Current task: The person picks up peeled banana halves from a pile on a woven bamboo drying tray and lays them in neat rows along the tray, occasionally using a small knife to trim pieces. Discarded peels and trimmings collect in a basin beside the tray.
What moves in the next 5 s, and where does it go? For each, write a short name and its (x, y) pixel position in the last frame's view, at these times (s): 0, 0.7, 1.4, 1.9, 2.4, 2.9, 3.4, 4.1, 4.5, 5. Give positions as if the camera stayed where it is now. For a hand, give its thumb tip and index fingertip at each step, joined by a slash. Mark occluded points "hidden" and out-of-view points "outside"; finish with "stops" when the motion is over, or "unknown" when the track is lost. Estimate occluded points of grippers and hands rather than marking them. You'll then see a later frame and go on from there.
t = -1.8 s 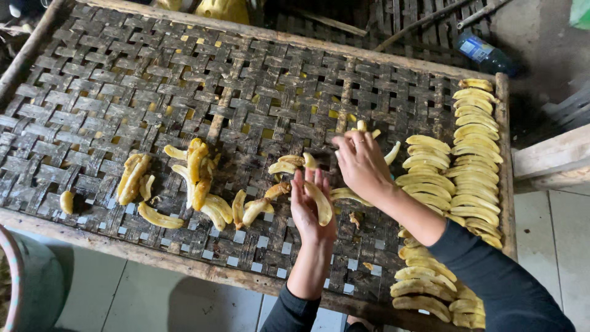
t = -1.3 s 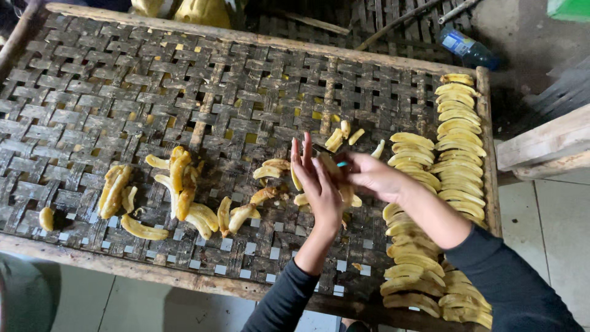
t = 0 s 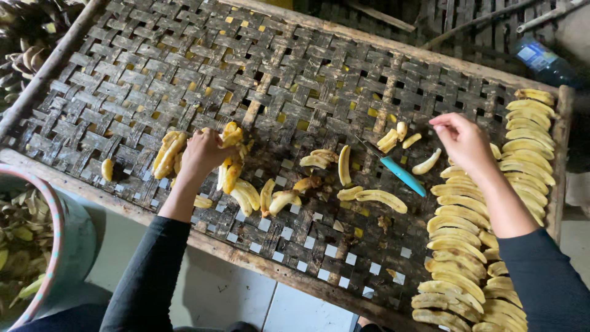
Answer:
yellow banana half: (230, 136) (237, 130) (465, 124) (471, 134) stops
thick banana chunk: (388, 141) (388, 141) (388, 141) (388, 141) (388, 141) (388, 141) (387, 145) (464, 139) (502, 136) (503, 136)
left hand: (240, 150)/(218, 142) (229, 127)/(240, 118) (257, 186)/(238, 155) (237, 179)/(216, 159) (238, 176)/(223, 155) (239, 177)/(220, 161) (237, 178)/(217, 163) (236, 178)/(211, 165) (234, 177)/(210, 166) (236, 172)/(217, 172)
right hand: (437, 127)/(433, 122) (343, 161)/(339, 152) (468, 123)/(465, 125) (469, 130)/(461, 126) (470, 126)/(465, 123) (399, 129)/(411, 120) (384, 157)/(386, 148) (500, 131)/(513, 127) (493, 135)/(502, 129) (464, 111)/(472, 104)

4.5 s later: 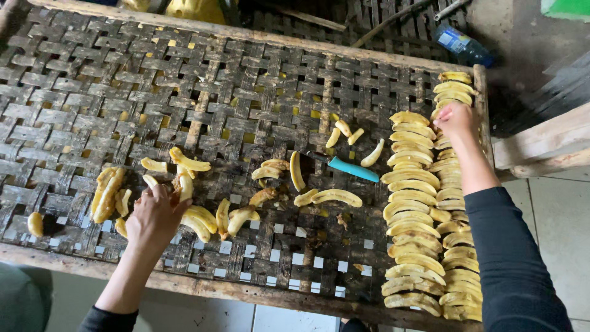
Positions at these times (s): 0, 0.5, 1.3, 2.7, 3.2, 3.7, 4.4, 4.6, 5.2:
small thin banana piece: (356, 136) (356, 136) (356, 136) (356, 136) (357, 137) (389, 97) (395, 111) stops
yellow banana half: (205, 216) (205, 216) (304, 167) (410, 116) hidden hidden (409, 119) stops
yellow banana half: hidden hidden hidden hidden (210, 222) (204, 212) (312, 168) (334, 148) (412, 101)
left hand: (190, 201)/(161, 195) (191, 196)/(170, 200) (255, 185)/(257, 173) (234, 234)/(218, 203) (210, 238)/(205, 204) (203, 216)/(200, 203) (300, 167)/(306, 159) (294, 181)/(293, 169) (218, 251)/(211, 221)
right hand: (429, 117)/(434, 110) (398, 100)/(403, 92) (309, 170)/(304, 171) (419, 108)/(417, 103) (360, 143)/(357, 131) (389, 101)/(385, 95) (312, 163)/(304, 150) (338, 137)/(335, 137) (412, 94)/(410, 91)

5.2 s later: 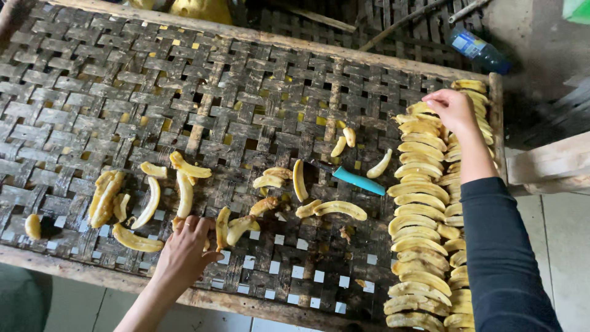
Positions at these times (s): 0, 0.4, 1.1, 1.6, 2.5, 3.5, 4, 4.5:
pale banana half: (185, 195) (185, 195) (181, 188) (289, 148) (428, 97) stops
clump of sticky banana slices: (105, 198) (105, 198) (105, 198) (105, 198) (109, 188) (336, 122) (396, 91) (418, 91)
ragged yellow banana slice: (189, 168) (189, 168) (188, 165) (177, 160) (190, 170) stops
left hand: (219, 255)/(212, 224) (200, 247)/(205, 220) (207, 204)/(180, 192) (191, 177)/(200, 173) (122, 193)/(100, 189) (330, 139)/(327, 126) (334, 120)/(329, 103) (328, 118)/(328, 109)
right hand: (423, 99)/(421, 96) (443, 84)/(434, 85) (212, 170)/(208, 164) (189, 173)/(178, 174) (424, 91)/(418, 87) (333, 130)/(329, 133) (408, 76)/(402, 69) (455, 82)/(448, 76)

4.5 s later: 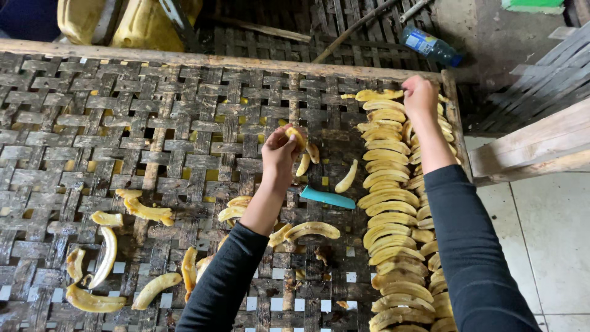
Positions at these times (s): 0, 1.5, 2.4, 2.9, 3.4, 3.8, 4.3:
smooth yellow banana half: (262, 202) (262, 202) (262, 202) (262, 202) (262, 202) (262, 202) (266, 219)
small banana sliver: (302, 164) (304, 138) (310, 131) (378, 82) hidden hidden hidden
left hand: (293, 132)/(291, 122) (313, 148)/(305, 131) (301, 140)/(296, 125) (282, 174)/(281, 153) (247, 187)/(246, 170) (233, 203)/(229, 193) (247, 210)/(230, 194)
right hand: (410, 82)/(402, 76) (406, 76)/(388, 70) (305, 137)/(300, 129) (385, 80)/(373, 73) (373, 87)/(351, 80) (294, 168)/(284, 162) (283, 206)/(271, 202)

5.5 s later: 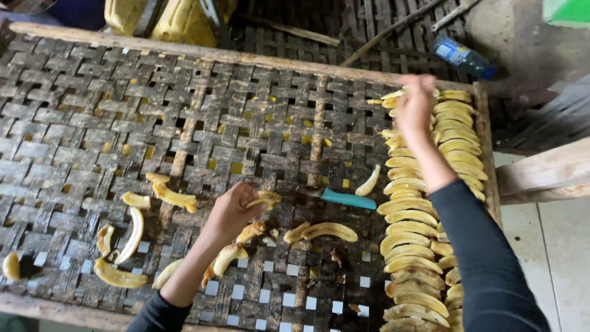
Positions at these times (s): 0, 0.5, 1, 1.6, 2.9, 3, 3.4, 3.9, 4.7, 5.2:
long curved banana half with dark seed line: (330, 229) (330, 229) (330, 229) (323, 231) (347, 324) stops
short pale banana slice: (260, 202) (329, 128) (398, 86) stops
plump pale banana piece: (227, 257) (227, 257) (227, 257) (227, 257) (237, 241) (239, 237) (266, 244) (369, 286) (369, 307) (369, 307)
left hand: (265, 206)/(253, 196) (274, 197)/(273, 184) (268, 206)/(267, 196) (298, 243)/(294, 215) (253, 241)/(245, 213) (243, 224)/(241, 214) (276, 235)/(279, 223) (253, 248)/(243, 219) (314, 279)/(312, 274) (317, 285)/(317, 279)
right hand: (404, 94)/(396, 82) (340, 122)/(331, 120) (414, 65)/(409, 61) (335, 234)/(333, 220) (261, 233)/(258, 223) (263, 231)/(258, 222) (290, 208)/(281, 224) (379, 285)/(369, 277) (342, 288)/(340, 277) (326, 303)/(328, 283)

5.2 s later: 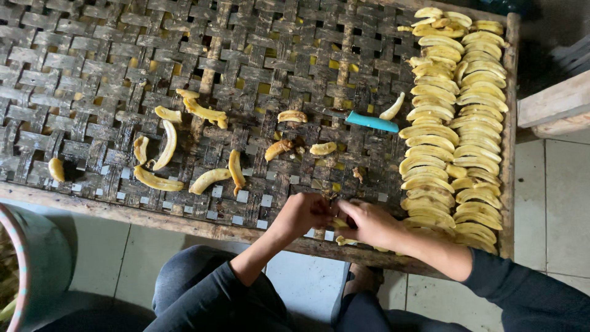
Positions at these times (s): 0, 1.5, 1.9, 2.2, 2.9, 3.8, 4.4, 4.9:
curved pale banana half: (209, 178) (348, 196) (374, 218) stops
narrow banana slice with orange tip: (236, 171) (236, 171) (236, 171) (236, 171) (237, 164) (236, 157) (326, 191) (374, 205)
browned banana piece: (278, 148) (278, 148) (278, 148) (278, 148) (278, 148) (289, 148) (341, 219) (341, 219)
left hand: (331, 215)/(331, 210) (320, 209)/(326, 195) (335, 222)/(335, 211) (202, 139)/(185, 134) (241, 172)/(230, 158) (241, 153)/(237, 147) (322, 183)/(325, 174) (210, 156)/(204, 143)
right hand: (338, 232)/(340, 215) (354, 194)/(347, 194) (383, 222)/(384, 214) (386, 219)/(387, 215) (353, 169)/(351, 161) (302, 159)/(293, 148) (350, 198)/(345, 187) (384, 205)/(387, 200)

